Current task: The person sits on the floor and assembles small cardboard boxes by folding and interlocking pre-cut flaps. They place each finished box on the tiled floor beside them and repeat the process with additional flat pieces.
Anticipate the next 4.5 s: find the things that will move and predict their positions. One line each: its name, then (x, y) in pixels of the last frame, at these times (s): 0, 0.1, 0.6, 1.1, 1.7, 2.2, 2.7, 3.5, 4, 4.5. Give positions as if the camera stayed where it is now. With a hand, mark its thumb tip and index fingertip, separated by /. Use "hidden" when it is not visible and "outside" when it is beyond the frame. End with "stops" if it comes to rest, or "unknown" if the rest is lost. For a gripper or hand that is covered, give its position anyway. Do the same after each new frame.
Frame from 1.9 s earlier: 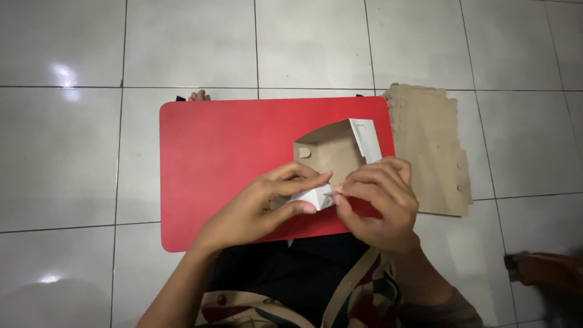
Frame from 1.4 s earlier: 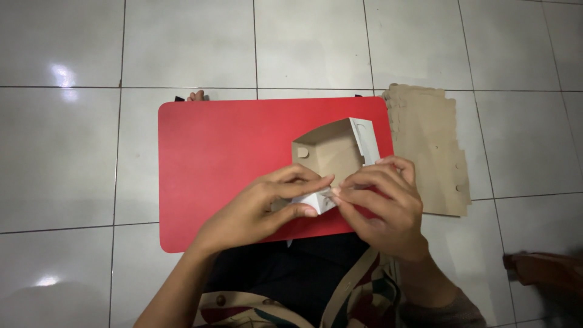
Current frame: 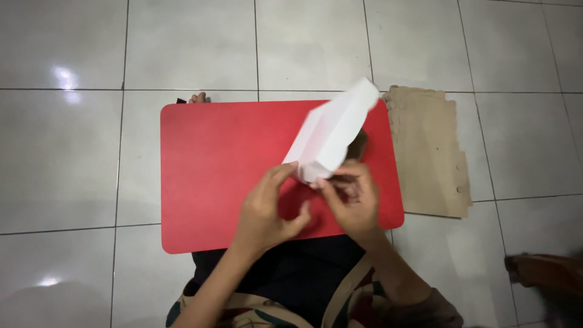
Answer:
white cardboard box: (330, 138) (335, 147) (324, 171) (319, 171) (322, 173) (320, 172) (310, 175) (326, 158) (325, 151) (349, 146)
left hand: (307, 205)/(295, 167) (305, 188)/(290, 161) (269, 160)/(276, 136) (262, 199)/(276, 176) (286, 220)/(309, 172) (312, 201)/(307, 174) (320, 214)/(306, 167) (345, 195)/(345, 154) (340, 189)/(341, 146) (280, 156)/(262, 128)
right hand: (320, 181)/(332, 169) (311, 186)/(318, 165) (366, 158)/(369, 140) (355, 176)/(346, 162) (341, 194)/(348, 162) (347, 181)/(346, 152) (361, 195)/(358, 174) (335, 197)/(335, 190) (330, 189)/(330, 185) (334, 159)/(346, 138)

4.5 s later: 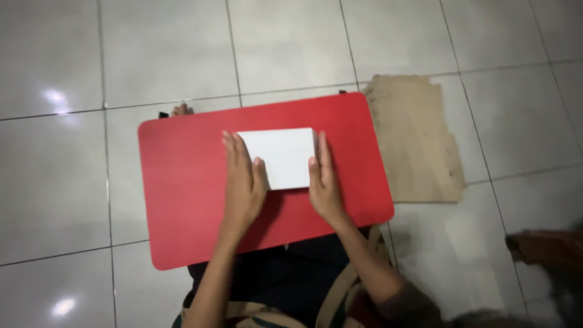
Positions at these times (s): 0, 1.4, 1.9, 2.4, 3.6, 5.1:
white cardboard box: (278, 159) (231, 115) (103, 106) stops
white and brown die-cut cardboard box blank: (414, 138) (414, 138) (414, 138) (414, 138) (420, 117) (239, 154)
left hand: (257, 162)/(236, 135) (217, 119)/(193, 101) (212, 121)/(171, 100) (389, 135)/(388, 114) (415, 166)/(413, 171) (265, 211)/(255, 183)
right hand: (313, 159)/(324, 135) (261, 104)/(254, 86) (273, 105)/(276, 92) (415, 157)/(416, 145) (440, 165)/(441, 166) (266, 205)/(270, 190)

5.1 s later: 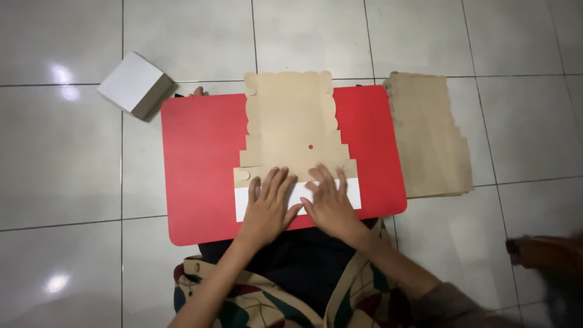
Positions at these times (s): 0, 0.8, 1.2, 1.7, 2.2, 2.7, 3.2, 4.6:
white and brown die-cut cardboard box blank: (293, 148) (296, 148) (304, 152) (297, 155) (296, 147) (294, 142) (293, 149) (330, 84)
left hand: (302, 205)/(293, 177) (252, 224)/(240, 214) (247, 158)/(209, 130) (306, 171)/(303, 143) (270, 157)/(253, 132) (270, 148)/(260, 115) (299, 155)/(293, 127) (253, 108)/(253, 102)
right hand: (300, 199)/(307, 184) (349, 217)/(346, 212) (357, 151)/(360, 138) (302, 156)/(304, 135) (326, 154)/(332, 131) (317, 152)/(315, 109) (301, 154)/(294, 128) (365, 143)/(375, 126)

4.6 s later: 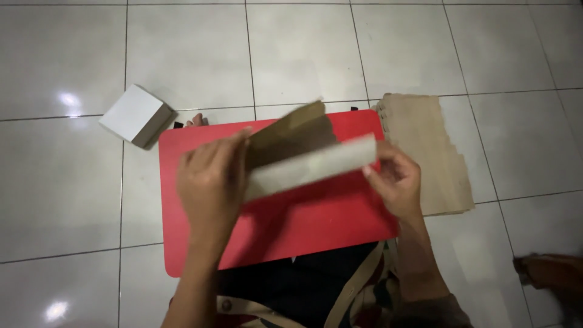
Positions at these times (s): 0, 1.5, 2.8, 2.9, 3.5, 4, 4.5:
white and brown die-cut cardboard box blank: (296, 157) (277, 177) (281, 171) (282, 169) (283, 159) (269, 167) (255, 168)
left hand: (247, 142)/(246, 136) (315, 230)/(331, 204) (321, 258)/(303, 243) (311, 252)/(304, 246) (302, 203)/(299, 188) (297, 191)/(302, 179) (295, 177)/(286, 185)
right hand: (360, 169)/(369, 152) (313, 153)/(322, 136) (327, 164)/(328, 172) (327, 165)/(331, 177) (311, 199)/(316, 202) (315, 212)/(318, 198) (327, 196)/(331, 197)

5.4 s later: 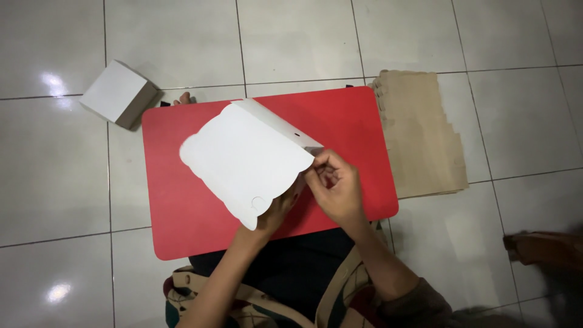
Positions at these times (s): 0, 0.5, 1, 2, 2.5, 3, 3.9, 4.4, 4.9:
white and brown die-cut cardboard box blank: (251, 159) (254, 148) (253, 164) (238, 174) (235, 174) (231, 159) (308, 177) (298, 185) (290, 176)
left hand: (305, 169)/(297, 160) (302, 176)/(299, 161) (290, 173)/(294, 171) (291, 165)/(273, 155) (289, 167)/(281, 156) (288, 173)/(285, 153) (275, 182)/(288, 173) (272, 180)/(280, 168) (332, 202)/(329, 163)
right hand: (309, 170)/(311, 169) (299, 178)/(302, 139) (291, 179)/(316, 143) (301, 173)/(300, 169) (300, 173)/(298, 169) (287, 187)/(288, 180) (340, 179)/(338, 150) (350, 156)/(341, 130) (343, 156)/(336, 129)

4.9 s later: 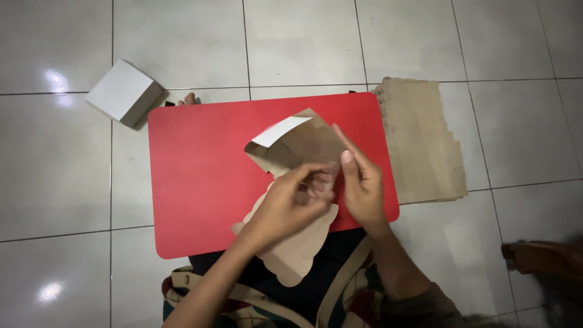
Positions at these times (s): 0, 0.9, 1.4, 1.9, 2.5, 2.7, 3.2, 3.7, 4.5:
white and brown die-cut cardboard box blank: (293, 178) (286, 186) (269, 143) (270, 154) (278, 152) (281, 155) (277, 177) (270, 180) (269, 181)
left hand: (334, 205)/(332, 167) (273, 149)/(280, 143) (302, 161)/(290, 141) (306, 164)/(305, 144) (318, 171)/(313, 145) (307, 169)/(296, 127) (318, 199)/(308, 166) (298, 187)/(294, 182) (301, 196)/(297, 186)
right hand: (346, 159)/(340, 133) (334, 160)/(327, 137) (322, 160)/(325, 156) (320, 162)/(324, 165) (315, 157)/(316, 161) (302, 173)/(333, 138) (307, 174)/(320, 142) (314, 174)/(315, 171) (307, 181)/(307, 181)

